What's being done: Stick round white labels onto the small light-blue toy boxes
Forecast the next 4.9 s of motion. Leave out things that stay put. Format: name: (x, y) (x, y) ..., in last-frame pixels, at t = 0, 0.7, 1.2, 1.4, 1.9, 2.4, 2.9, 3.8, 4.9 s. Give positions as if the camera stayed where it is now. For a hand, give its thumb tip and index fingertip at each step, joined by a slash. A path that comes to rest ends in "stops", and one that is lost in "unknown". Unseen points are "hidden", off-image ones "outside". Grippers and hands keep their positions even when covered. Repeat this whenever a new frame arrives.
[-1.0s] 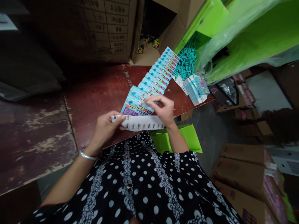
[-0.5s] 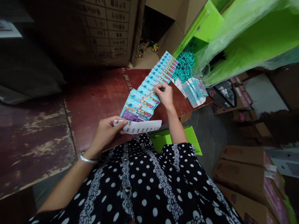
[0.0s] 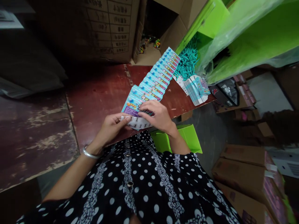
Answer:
white sheet of round labels: (137, 122) (126, 75) (143, 41) (149, 41) (151, 51) (146, 51) (149, 39) (151, 50) (146, 35)
left hand: (134, 119)/(134, 119) (99, 77)/(96, 76) (126, 39)/(126, 40) (135, 37)/(134, 38) (144, 43)/(141, 52) (141, 43)/(137, 51) (134, 33)/(129, 43) (139, 42)/(140, 54) (125, 36)/(123, 40)
right hand: (144, 106)/(143, 107) (172, 80)/(171, 82) (158, 80)/(160, 82) (157, 82)/(159, 82) (150, 48)/(150, 48) (147, 50)/(147, 55) (161, 74)/(162, 78) (139, 46)/(140, 49) (164, 71)/(166, 74)

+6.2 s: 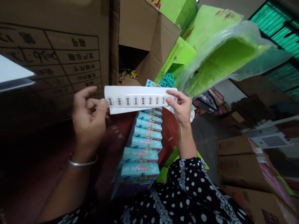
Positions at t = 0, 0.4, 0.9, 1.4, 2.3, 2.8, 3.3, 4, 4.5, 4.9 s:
white sheet of round labels: (140, 100) (138, 103) (138, 106) (135, 110) (135, 119) (131, 121) (132, 121) (129, 120) stops
left hand: (106, 101)/(96, 88) (120, 107)/(109, 91) (122, 110)/(119, 100) (116, 108)/(114, 101) (110, 106)/(108, 105) (110, 106)/(107, 106) (113, 108)/(110, 107) (112, 106)/(107, 105) (114, 108)/(112, 106) (111, 106)/(108, 106)
right hand: (165, 98)/(165, 92) (162, 102)/(162, 95) (160, 107)/(160, 97) (161, 103)/(160, 100) (160, 99)/(160, 102) (152, 106)/(155, 103) (153, 103)/(155, 105) (149, 106)/(152, 107) (144, 109)/(149, 109) (145, 108)/(149, 108)

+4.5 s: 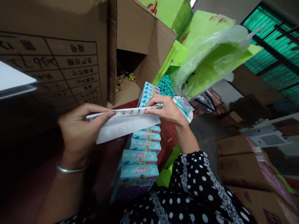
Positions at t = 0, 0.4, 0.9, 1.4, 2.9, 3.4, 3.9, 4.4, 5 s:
white sheet of round labels: (127, 123) (128, 123) (125, 123) (104, 105) (119, 117) (111, 111) (112, 112) (116, 115) (119, 115)
left hand: (113, 110)/(110, 109) (109, 109)/(106, 108) (106, 107)/(101, 107) (77, 99)/(71, 98) (96, 102)/(94, 104) (85, 101)/(80, 100) (87, 101)/(81, 100) (92, 102)/(89, 102) (95, 102)/(92, 102)
right hand: (142, 111)/(147, 110) (143, 109)/(147, 110) (157, 107)/(157, 107) (165, 94)/(164, 96) (146, 102)/(146, 103) (161, 96)/(160, 98) (151, 100)/(154, 101) (151, 98)/(152, 94) (150, 96)/(148, 97)

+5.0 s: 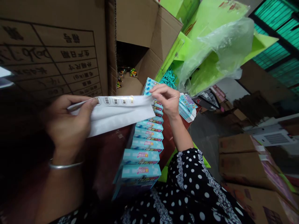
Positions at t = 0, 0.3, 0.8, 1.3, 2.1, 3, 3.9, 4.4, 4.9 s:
white sheet of round labels: (119, 113) (118, 112) (118, 113) (120, 116) (117, 114) (118, 114) (118, 115) (116, 116) (113, 111)
left hand: (94, 99)/(90, 98) (91, 98)/(87, 98) (93, 99)/(90, 99) (99, 100)/(97, 101) (95, 100)/(92, 100) (95, 99)/(94, 100) (95, 100)/(94, 101) (92, 99)/(90, 99) (89, 99)/(87, 99)
right hand: (152, 93)/(151, 94) (156, 88)/(159, 90) (154, 95)/(156, 92) (133, 101)/(135, 102) (154, 87)/(158, 88) (155, 87)/(156, 82) (123, 95)/(131, 99) (128, 99)/(129, 100) (156, 78)/(160, 80)

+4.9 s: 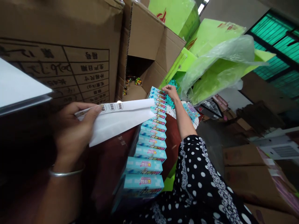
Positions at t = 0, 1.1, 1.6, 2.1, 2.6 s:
white sheet of round labels: (119, 119) (123, 121) (122, 122) (123, 123) (119, 123)
left hand: (99, 107)/(97, 107) (105, 108)/(104, 108) (102, 108)/(100, 108) (107, 109)/(105, 109) (105, 109)/(102, 109)
right hand: (160, 87)/(163, 89) (146, 85)/(144, 90) (128, 102)/(131, 103) (122, 107)/(124, 108) (123, 108)/(118, 108)

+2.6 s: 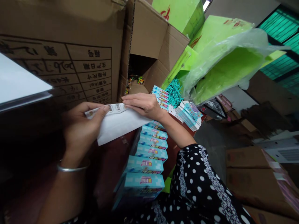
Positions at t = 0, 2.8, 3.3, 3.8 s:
white sheet of round labels: (121, 122) (111, 145) stops
row of light-blue toy boxes: (152, 139) (155, 172) (150, 169) (148, 161)
left hand: (107, 107)/(104, 108) outside outside outside

